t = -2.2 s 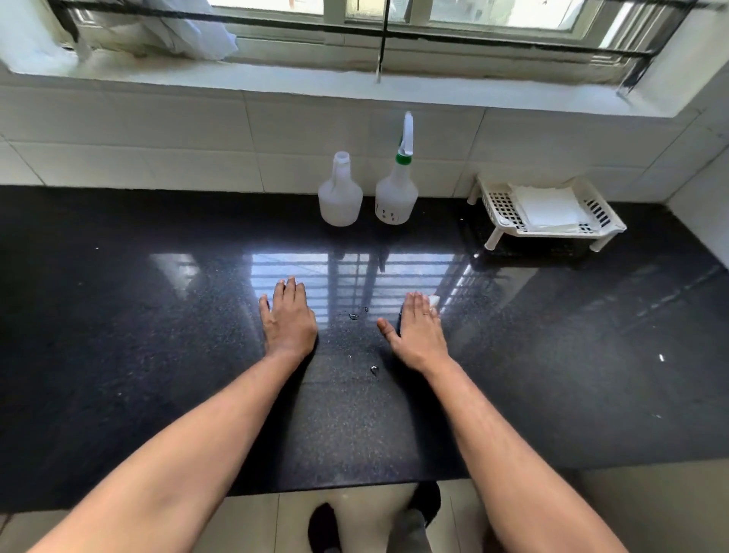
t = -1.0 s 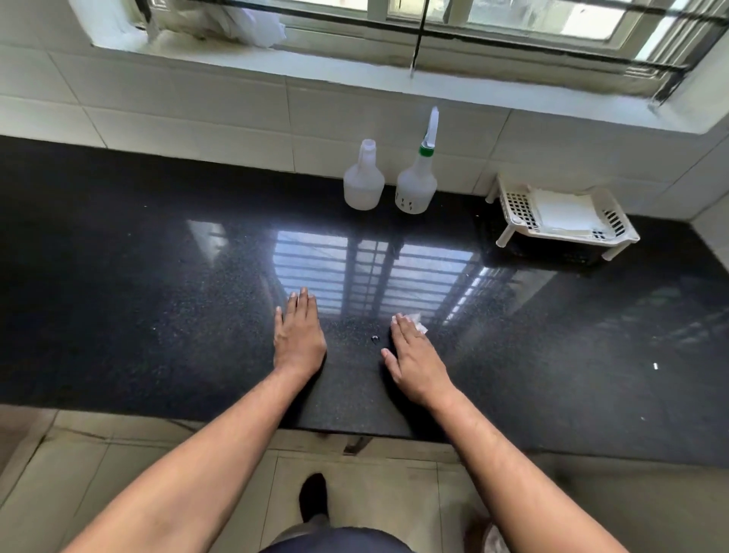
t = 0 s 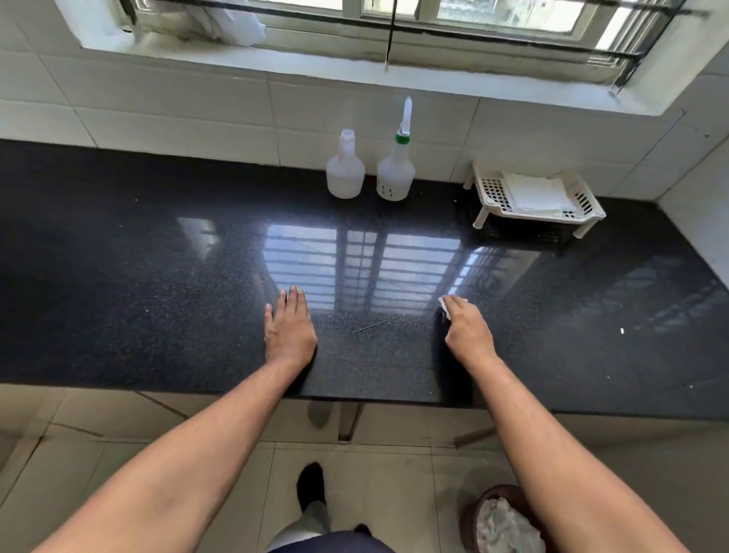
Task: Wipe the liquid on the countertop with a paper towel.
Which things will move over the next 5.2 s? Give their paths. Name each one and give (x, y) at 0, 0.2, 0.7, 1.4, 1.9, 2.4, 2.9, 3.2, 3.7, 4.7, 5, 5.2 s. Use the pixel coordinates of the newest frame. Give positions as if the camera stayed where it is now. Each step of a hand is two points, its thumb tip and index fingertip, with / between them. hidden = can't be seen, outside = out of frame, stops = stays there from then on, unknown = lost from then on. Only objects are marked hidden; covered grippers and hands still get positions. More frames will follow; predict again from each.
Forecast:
small white paper towel: (445, 306) (442, 304) (328, 326) (404, 315) (310, 325) (409, 324) (367, 320) (318, 329) (335, 348) (349, 327) (353, 333) (290, 341)
left hand: (304, 312)/(297, 288) (306, 315)/(297, 289) (303, 314)/(298, 287) (297, 313)/(300, 289) (290, 314)/(300, 292) (287, 315)/(297, 286) (288, 314)/(299, 288) (282, 313)/(298, 287) (278, 317)/(296, 295) (275, 314)/(291, 290) (277, 313)/(292, 291) (283, 319)/(293, 295)
right hand: (460, 327)/(446, 300) (451, 314)/(445, 315) (329, 323)/(336, 335) (409, 316)/(407, 314) (316, 335)/(314, 329) (413, 325)/(411, 328) (365, 320)/(365, 322) (323, 331)/(320, 331) (337, 347)/(327, 347) (348, 329)/(348, 325) (359, 337)/(357, 337) (290, 348)/(288, 349)

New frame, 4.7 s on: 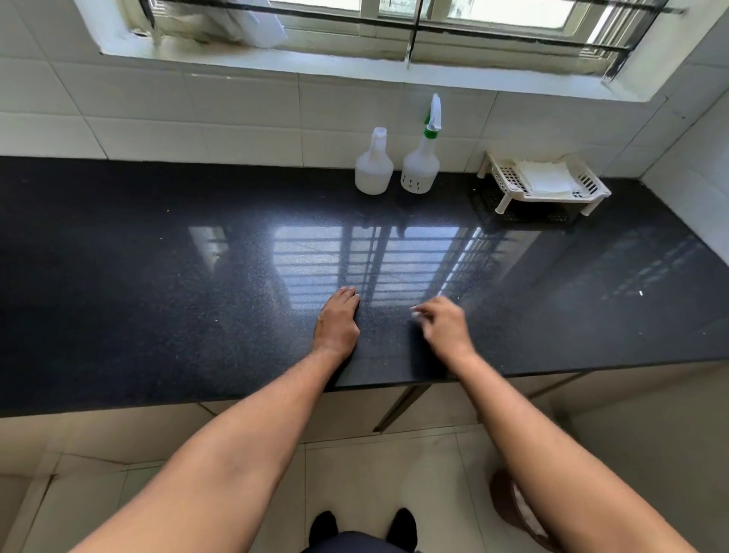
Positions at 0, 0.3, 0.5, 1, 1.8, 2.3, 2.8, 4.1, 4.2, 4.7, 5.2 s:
small white paper towel: (417, 315) (418, 320) (364, 334) (447, 307) (464, 303) (485, 282) (481, 240) (426, 244) (417, 257) (506, 250) (627, 319)
left hand: (343, 310)/(353, 286) (345, 309)/(354, 286) (352, 314)/(355, 290) (357, 307)/(364, 298) (459, 295)/(454, 290) (450, 277)/(452, 277) (411, 245)/(414, 245) (406, 240)/(408, 237) (403, 240)/(406, 240) (505, 257)/(509, 242) (616, 319)/(620, 322)
right hand: (418, 317)/(415, 313) (427, 323)/(422, 323) (367, 341)/(363, 342) (453, 315)/(446, 315) (468, 307)/(467, 313) (491, 282)/(490, 290) (487, 238)/(482, 244) (429, 241)/(429, 243) (416, 260)/(414, 261) (507, 251)/(512, 247) (631, 323)/(640, 320)

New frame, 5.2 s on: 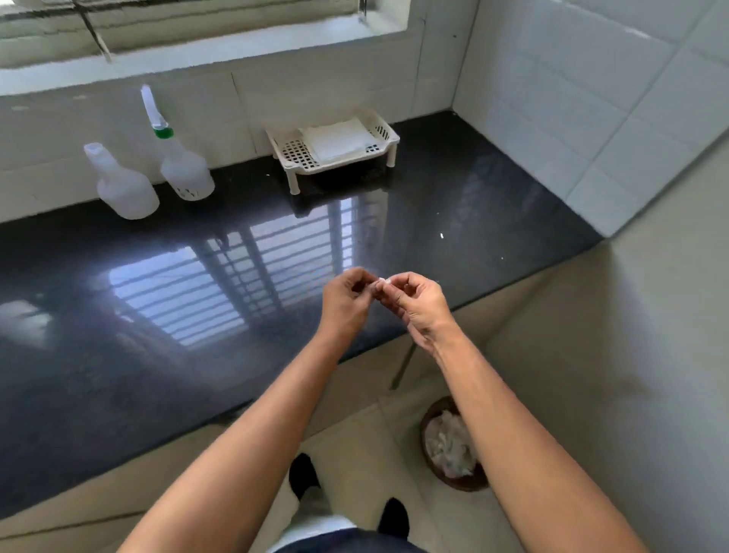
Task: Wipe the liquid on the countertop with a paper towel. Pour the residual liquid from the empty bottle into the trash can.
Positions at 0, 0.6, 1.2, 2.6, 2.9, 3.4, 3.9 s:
small white paper towel: (379, 285) (518, 401) hidden hidden hidden hidden hidden
translucent plastic bottle without cap: (124, 188) (124, 188) (124, 188) (152, 203) (303, 234) (534, 379) (498, 432)
left hand: (375, 286)/(376, 289) (485, 397)/(485, 388) (397, 291)/(401, 285) (136, 233)/(135, 210) (262, 249)/(280, 236) (466, 360)/(487, 360) (449, 421)/(456, 424)
right hand: (382, 289)/(385, 284) (514, 402)/(518, 400) (416, 269)/(412, 257) (126, 176)/(148, 169) (292, 191)/(308, 195) (550, 355)/(564, 357) (504, 424)/(518, 420)

